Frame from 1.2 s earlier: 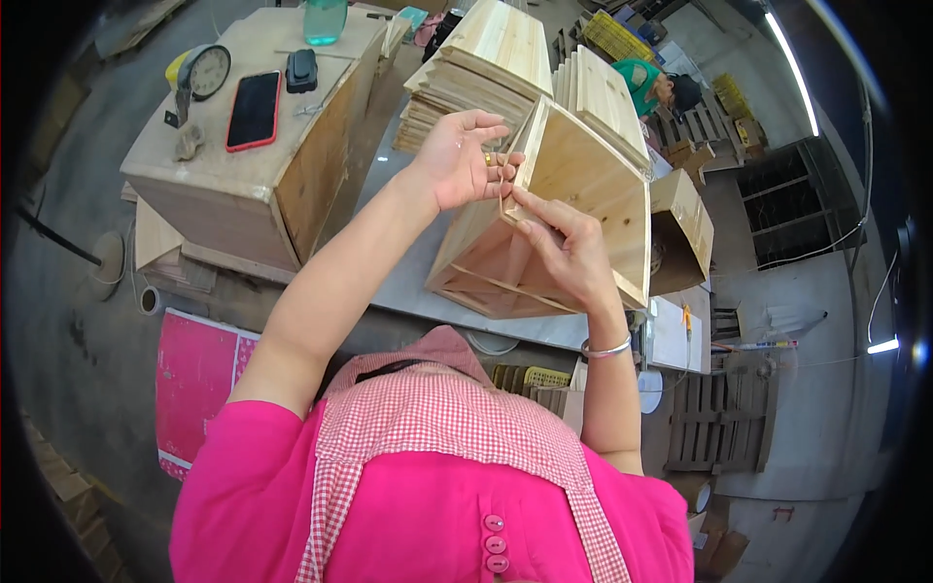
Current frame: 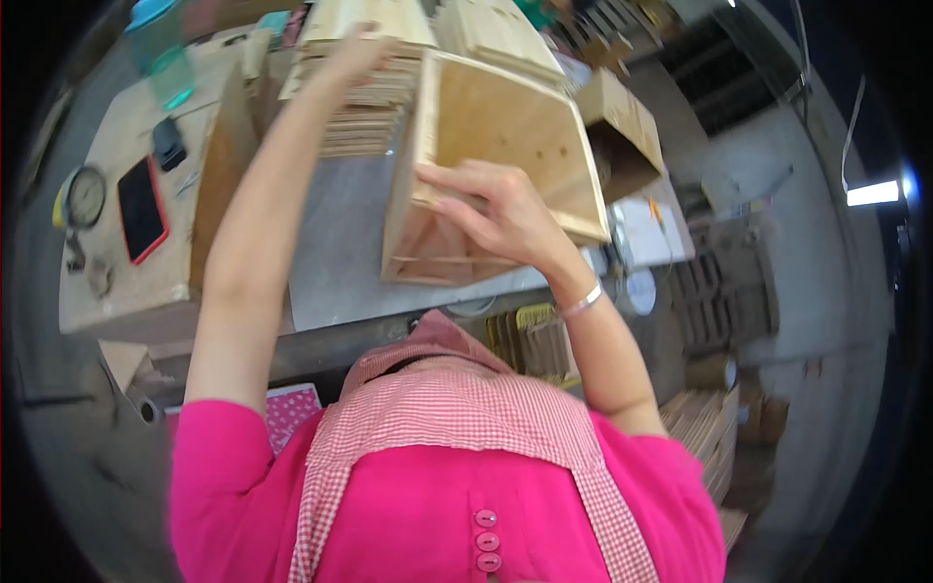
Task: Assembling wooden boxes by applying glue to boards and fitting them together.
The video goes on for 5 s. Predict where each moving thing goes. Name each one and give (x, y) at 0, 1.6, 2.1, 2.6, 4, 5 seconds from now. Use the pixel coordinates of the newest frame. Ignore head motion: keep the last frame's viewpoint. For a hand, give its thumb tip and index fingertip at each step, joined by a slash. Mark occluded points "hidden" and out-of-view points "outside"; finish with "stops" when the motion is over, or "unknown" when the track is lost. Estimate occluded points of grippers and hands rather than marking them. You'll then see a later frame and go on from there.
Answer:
open tapered wooden box: (488, 168) (649, 173) (649, 173) (632, 156) (613, 149) (564, 130)
pink cloth rag: hidden (689, 114) (586, 122) (591, 140) (627, 193) (539, 78)
left hand: (401, 44)/(377, 32) (640, 87)/(654, 100) (564, 152)/(530, 120) (556, 196)/(544, 159) (573, 186)/(578, 150) (572, 190)/(575, 153)
right hand: (444, 203)/(426, 170) (638, 102)/(647, 86) (560, 100)/(544, 105) (566, 125)/(556, 123) (587, 171)/(580, 177) (518, 52)/(509, 55)

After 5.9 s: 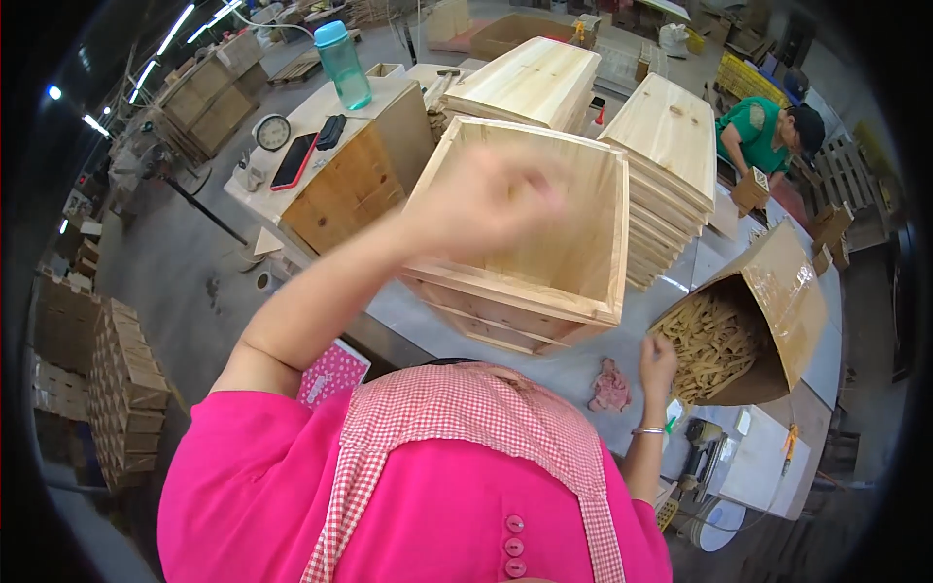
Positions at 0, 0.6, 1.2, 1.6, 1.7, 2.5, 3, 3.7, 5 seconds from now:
open tapered wooden box: (518, 240) (478, 204) (447, 214) (501, 226) (500, 223) (527, 238) (528, 239) (519, 222) (520, 237)
left hand: (545, 195)/(553, 170) (489, 108)/(489, 120) (488, 112)/(494, 121) (502, 217)/(504, 228) (503, 209)/(502, 217) (481, 117)/(488, 130) (475, 111)/(479, 117) (679, 321)/(664, 302) (569, 256)/(584, 240)
right hand: (647, 341)/(651, 337) (418, 292)/(399, 262) (441, 283)/(416, 256) (444, 286)/(428, 261) (440, 283)/(423, 260) (620, 169)/(623, 154) (622, 169)/(631, 156) (621, 308)/(623, 288) (603, 337)/(608, 321)

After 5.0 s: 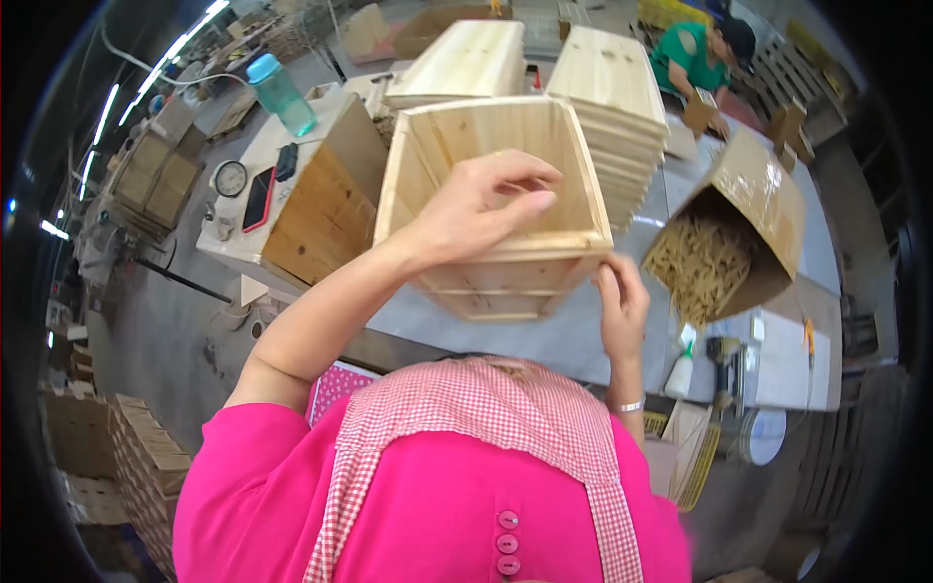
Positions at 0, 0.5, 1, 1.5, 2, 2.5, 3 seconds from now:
open tapered wooden box: (493, 204) (502, 197) (490, 211) (489, 213) (508, 221) (498, 227) (494, 227)
left hand: (544, 199)/(553, 182) (401, 158)/(412, 155) (391, 175)/(409, 164) (401, 89)/(421, 103) (365, 170)/(402, 186) (395, 181)/(416, 172) (391, 146)/(403, 149)
right hand: (599, 273)/(599, 257) (600, 156)/(589, 151) (588, 186)/(582, 166) (535, 322)/(527, 323) (631, 232)/(631, 208) (610, 215)/(616, 185) (606, 170)/(617, 140)

